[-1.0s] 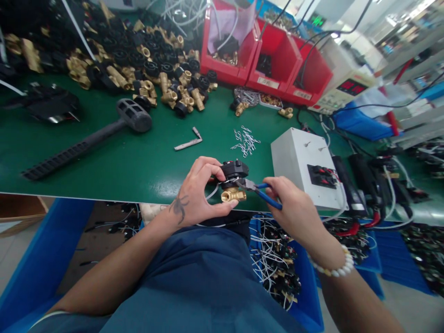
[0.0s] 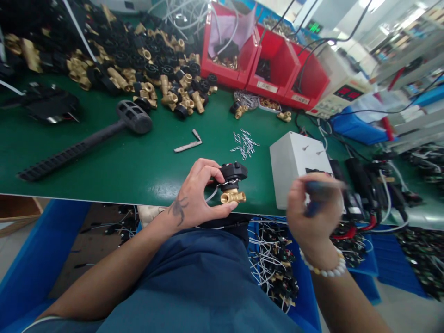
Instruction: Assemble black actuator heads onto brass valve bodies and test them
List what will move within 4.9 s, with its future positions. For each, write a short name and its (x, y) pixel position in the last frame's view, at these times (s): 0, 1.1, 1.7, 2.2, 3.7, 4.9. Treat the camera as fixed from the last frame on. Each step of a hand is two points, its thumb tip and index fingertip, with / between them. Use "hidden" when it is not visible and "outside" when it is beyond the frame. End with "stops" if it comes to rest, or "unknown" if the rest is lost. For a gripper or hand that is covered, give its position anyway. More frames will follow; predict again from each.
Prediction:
blue-handled cutting pliers: (319, 194) (327, 195) (325, 185) (337, 195) (248, 185) hidden
assembled black actuator with brass valve: (233, 182) (232, 183) (233, 182) (232, 183) (223, 179) (249, 194)
left hand: (231, 202)/(223, 184) (232, 202)/(222, 182) (233, 203)/(223, 183) (233, 203)/(222, 184) (229, 196)/(215, 176) (241, 197)/(246, 198)
right hand: (289, 186)/(284, 176) (288, 185)/(283, 176) (296, 179)/(294, 174) (291, 182)/(288, 174) (241, 192)/(255, 177) (255, 191)/(249, 171)

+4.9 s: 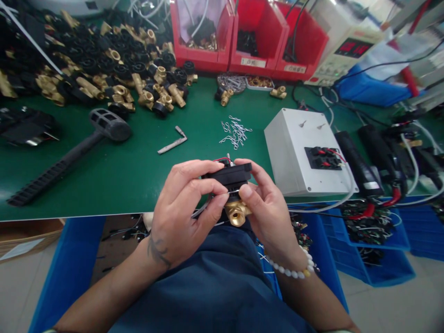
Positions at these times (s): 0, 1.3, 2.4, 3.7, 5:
assembled black actuator with brass valve: (233, 188) (221, 192) (229, 196) (226, 188) (190, 194)
left hand: (223, 193)/(227, 194) (213, 167)/(223, 172) (228, 199)/(223, 172) (204, 168)/(220, 166) (201, 166)/(222, 173)
right hand: (236, 184)/(235, 162) (314, 100)/(304, 120) (308, 112)/(298, 120) (306, 115)/(300, 119) (299, 123)/(299, 118)

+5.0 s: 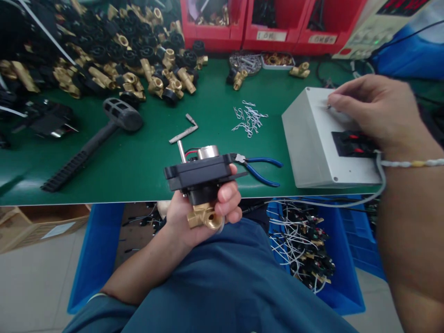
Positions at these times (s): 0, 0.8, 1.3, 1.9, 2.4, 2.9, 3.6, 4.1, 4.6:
assembled black actuator with brass valve: (203, 183) (218, 182) (244, 180) (243, 180) (243, 179) (243, 180) (238, 179) (209, 163) (192, 185)
left hand: (214, 153)/(237, 160) (208, 154)/(240, 162) (244, 178)/(230, 150) (231, 161)/(238, 159) (231, 158)/(239, 160) (231, 158)/(239, 160) (226, 156)/(230, 158) (182, 149)/(181, 150) (171, 195)/(180, 211)
right hand: (325, 104)/(325, 98) (338, 90)/(329, 92) stops

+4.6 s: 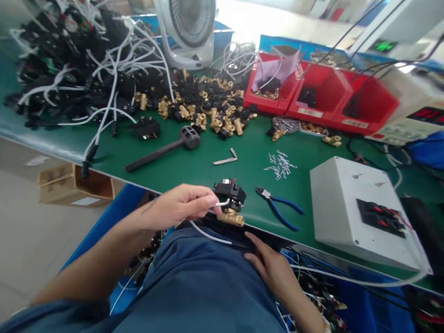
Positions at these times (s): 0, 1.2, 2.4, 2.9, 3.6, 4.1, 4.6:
assembled black actuator with brass valve: (230, 201) (139, 219) hidden hidden hidden hidden hidden
black actuator head with white cable: (147, 129) (147, 129) (147, 129) (147, 129) (256, 148) (238, 163) (230, 163)
grey test cable with black connector: (361, 281) (361, 281) (361, 281) (361, 281) (361, 281) (361, 281) (375, 279)
left hand: (220, 202)/(214, 218) (125, 203)/(124, 206) (171, 175)/(176, 180) (139, 120)/(132, 117) (241, 140)/(236, 150) (224, 178)/(220, 178) (287, 242)/(286, 238)
right hand: (246, 250)/(243, 237) (238, 237)/(247, 241) unknown

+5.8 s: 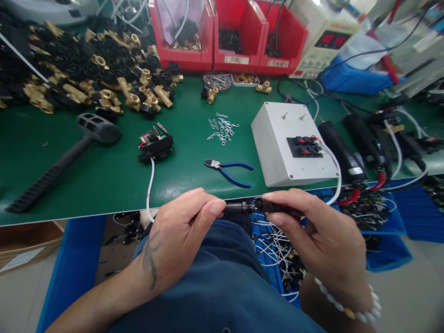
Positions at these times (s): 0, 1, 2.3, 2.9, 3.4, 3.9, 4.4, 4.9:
black actuator head with white cable: (155, 145) (155, 145) (203, 176) (193, 177) stops
brass valve body with black collar: hidden hidden hidden hidden hidden (184, 155) (208, 194) (207, 201)
grey test cable with black connector: (326, 203) (311, 197) (303, 192) stops
left hand: (219, 196)/(219, 219) (230, 223)/(224, 220) (204, 196)/(191, 154) (152, 148)/(149, 135) (122, 114)/(108, 110) (175, 169)/(176, 157) (203, 210)/(206, 178) (210, 217)/(202, 181)
right hand: (267, 209)/(260, 196) (253, 207)/(245, 206) (324, 90)/(312, 99) (207, 186)/(203, 192) (200, 193)/(198, 198) (237, 190)/(206, 176) (217, 200)/(206, 188) (208, 223)/(205, 188)

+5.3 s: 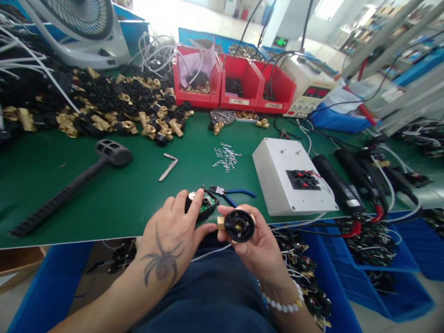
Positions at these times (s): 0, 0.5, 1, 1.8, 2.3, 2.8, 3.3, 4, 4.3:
black actuator head with white cable: (201, 203) (195, 191) (200, 188) (209, 178) (208, 183) (204, 182) (212, 178) (226, 196) (218, 195)
brass valve body with black collar: (237, 225) (232, 216) (221, 214) (220, 213) (220, 215) (219, 211) (220, 210) (237, 235) (228, 225)
left hand: (206, 215)/(200, 191) (199, 201)/(196, 177) (189, 172)/(202, 168) (205, 184)/(206, 150) (206, 189)/(205, 155) (207, 197)/(193, 155) (222, 219)/(199, 164) (240, 246)/(215, 185) (230, 235)/(210, 187)
right hand: (233, 248)/(235, 212) (240, 236)/(230, 208) (229, 229)/(216, 207) (225, 214)/(217, 202) (222, 215)/(217, 202) (222, 214)/(215, 198) (225, 208)/(220, 197) (259, 179)/(233, 178) (243, 176)/(225, 177)

